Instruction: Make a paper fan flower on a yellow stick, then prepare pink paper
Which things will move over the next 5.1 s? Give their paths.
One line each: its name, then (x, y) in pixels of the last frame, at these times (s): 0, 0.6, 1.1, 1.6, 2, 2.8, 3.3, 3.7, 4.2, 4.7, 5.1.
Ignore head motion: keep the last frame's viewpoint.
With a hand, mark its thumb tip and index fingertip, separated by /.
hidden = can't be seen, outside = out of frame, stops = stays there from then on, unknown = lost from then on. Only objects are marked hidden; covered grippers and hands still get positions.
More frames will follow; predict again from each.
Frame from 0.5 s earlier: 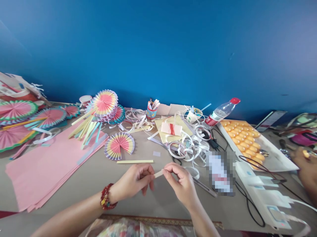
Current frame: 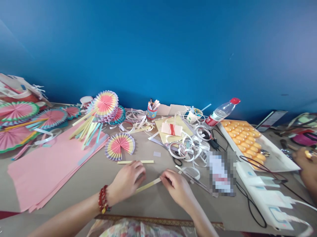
yellow paper stick: (145, 187) (140, 188) (140, 188) (155, 181) (156, 183) (156, 180) (156, 181) (152, 188) (144, 202) (150, 190) (152, 188)
yellow paper stick: (136, 162) (152, 170) (154, 174) (155, 177) (156, 178) (156, 176) (157, 177) (156, 181) (155, 182) (158, 177) (159, 177)
left hand: (144, 174)/(144, 176) (148, 168)/(146, 171) (152, 174)/(150, 176) (150, 181)/(151, 184) (153, 184)/(151, 186) (152, 179)/(150, 183) (151, 181)/(151, 185) (151, 180)/(149, 186) (150, 181)/(147, 185) (154, 178)/(151, 183) (156, 180)/(152, 186)
right hand: (162, 175)/(164, 183) (160, 171)/(161, 170) (160, 169)/(161, 174) (161, 175)/(164, 182) (162, 177)/(165, 184) (163, 174)/(165, 180) (162, 176)/(166, 182) (163, 181)/(167, 186) (166, 186)/(170, 191) (164, 183)/(166, 190) (164, 180)/(163, 187)

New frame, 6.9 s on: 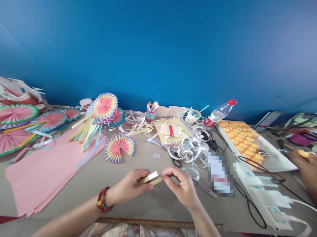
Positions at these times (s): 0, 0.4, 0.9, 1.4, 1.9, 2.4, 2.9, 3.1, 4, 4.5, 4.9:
yellow paper stick: (155, 182) (141, 193) (148, 187) (145, 201) (145, 200) (145, 200) (145, 201) (145, 201) (153, 179) (139, 189) (139, 189)
yellow paper stick: (149, 178) (149, 176) (153, 176) (154, 180) (154, 177) (128, 216) (136, 209) (135, 211) hidden hidden hidden
left hand: (154, 185)/(147, 187) (155, 185)/(151, 187) (153, 177)/(151, 192) (153, 182)/(151, 194) (153, 180)/(151, 192) (153, 181)/(157, 191) (155, 180)/(161, 191) (156, 179)/(161, 191) (155, 181)/(153, 189) (154, 178)/(150, 186) (154, 177)/(151, 185)
right hand: (164, 175)/(164, 181) (164, 181)/(164, 177) (162, 177)/(163, 177) (162, 176)/(164, 177) (162, 174)/(164, 175) (163, 175)/(164, 176) (161, 174)/(163, 174) (161, 174)/(162, 172) (159, 173)/(159, 172) (160, 172)/(159, 173) (162, 168)/(161, 164)

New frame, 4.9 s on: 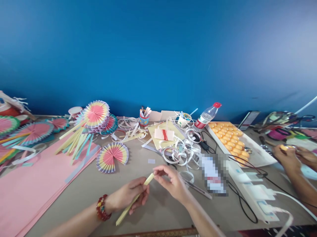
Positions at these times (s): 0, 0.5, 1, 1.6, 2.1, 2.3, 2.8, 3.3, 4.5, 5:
yellow paper stick: (135, 199) (133, 188) (144, 157) (151, 165) (150, 166) (150, 166) (143, 166) (141, 161) (135, 167) (133, 167)
yellow paper stick: hidden hidden hidden (151, 163) (150, 163) (150, 163) (143, 163) hidden hidden (131, 166)
white tape roll: (171, 155) (172, 150) (163, 163) (161, 162) (160, 163) (160, 162) (158, 161) (157, 169) (160, 174) (162, 172)
left hand: (149, 184)/(147, 193) (144, 174)/(144, 182) (142, 161)/(145, 167) (153, 169)/(153, 165) (151, 169)/(152, 166) (150, 167)/(151, 166) (149, 166)/(147, 168) (148, 166)/(146, 169) (144, 168)/(142, 172) (142, 167)/(142, 171)
right hand: (157, 174)/(156, 170) (177, 160)/(174, 159) (169, 172)/(168, 173) (160, 172)/(160, 174) (157, 171)/(157, 174) (156, 170)/(155, 172) (155, 169)/(155, 172) (152, 171)/(156, 176) (154, 169)/(155, 174) (152, 168)/(154, 175)

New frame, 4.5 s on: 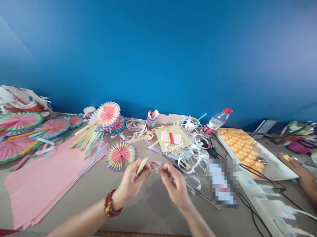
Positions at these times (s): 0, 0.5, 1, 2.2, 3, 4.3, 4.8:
yellow paper stick: (142, 167) (141, 166) (132, 169) (151, 173) (147, 190) (146, 197) (148, 191)
yellow paper stick: hidden (139, 165) (129, 169) hidden hidden hidden hidden
white tape roll: (167, 175) (169, 173) (170, 159) (168, 159) (169, 161) (169, 161) (164, 157)
left hand: (151, 168)/(149, 172) (149, 167)/(149, 171) (143, 160)/(140, 162) (156, 175)/(162, 183) (154, 174)/(156, 186) (158, 178)/(154, 195) (158, 179)/(158, 190)
right hand: (160, 171)/(161, 176) (159, 169)/(160, 176) (170, 168)/(171, 164) (183, 166)/(180, 167) (169, 174)/(167, 164) (166, 173)/(167, 163) (164, 172)/(165, 161)

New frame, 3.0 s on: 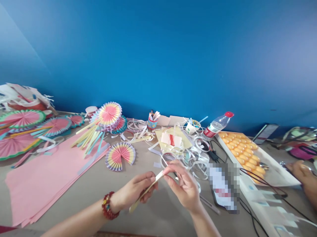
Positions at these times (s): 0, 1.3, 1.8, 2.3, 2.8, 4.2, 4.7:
yellow paper stick: (147, 192) (145, 199) (147, 192) (156, 179) (157, 177) (156, 180) (156, 181)
left hand: (154, 176)/(156, 188) (158, 180)/(153, 197) (158, 181)/(157, 192) (158, 181)/(153, 192) (156, 180)/(156, 189) (155, 182)/(158, 190) (155, 183)/(157, 191)
right hand: (169, 177)/(168, 167) (166, 175)/(167, 165) (164, 174)/(165, 163) (164, 174)/(167, 162) (167, 179)/(167, 182) (164, 176)/(164, 180) (163, 176)/(164, 179)

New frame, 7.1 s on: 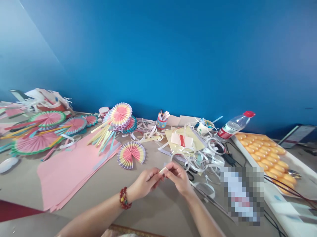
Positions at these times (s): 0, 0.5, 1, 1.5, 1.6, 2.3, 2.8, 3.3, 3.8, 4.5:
yellow paper stick: (161, 172) (163, 172) (163, 174) (153, 187) (152, 186) (153, 188) (162, 173) stops

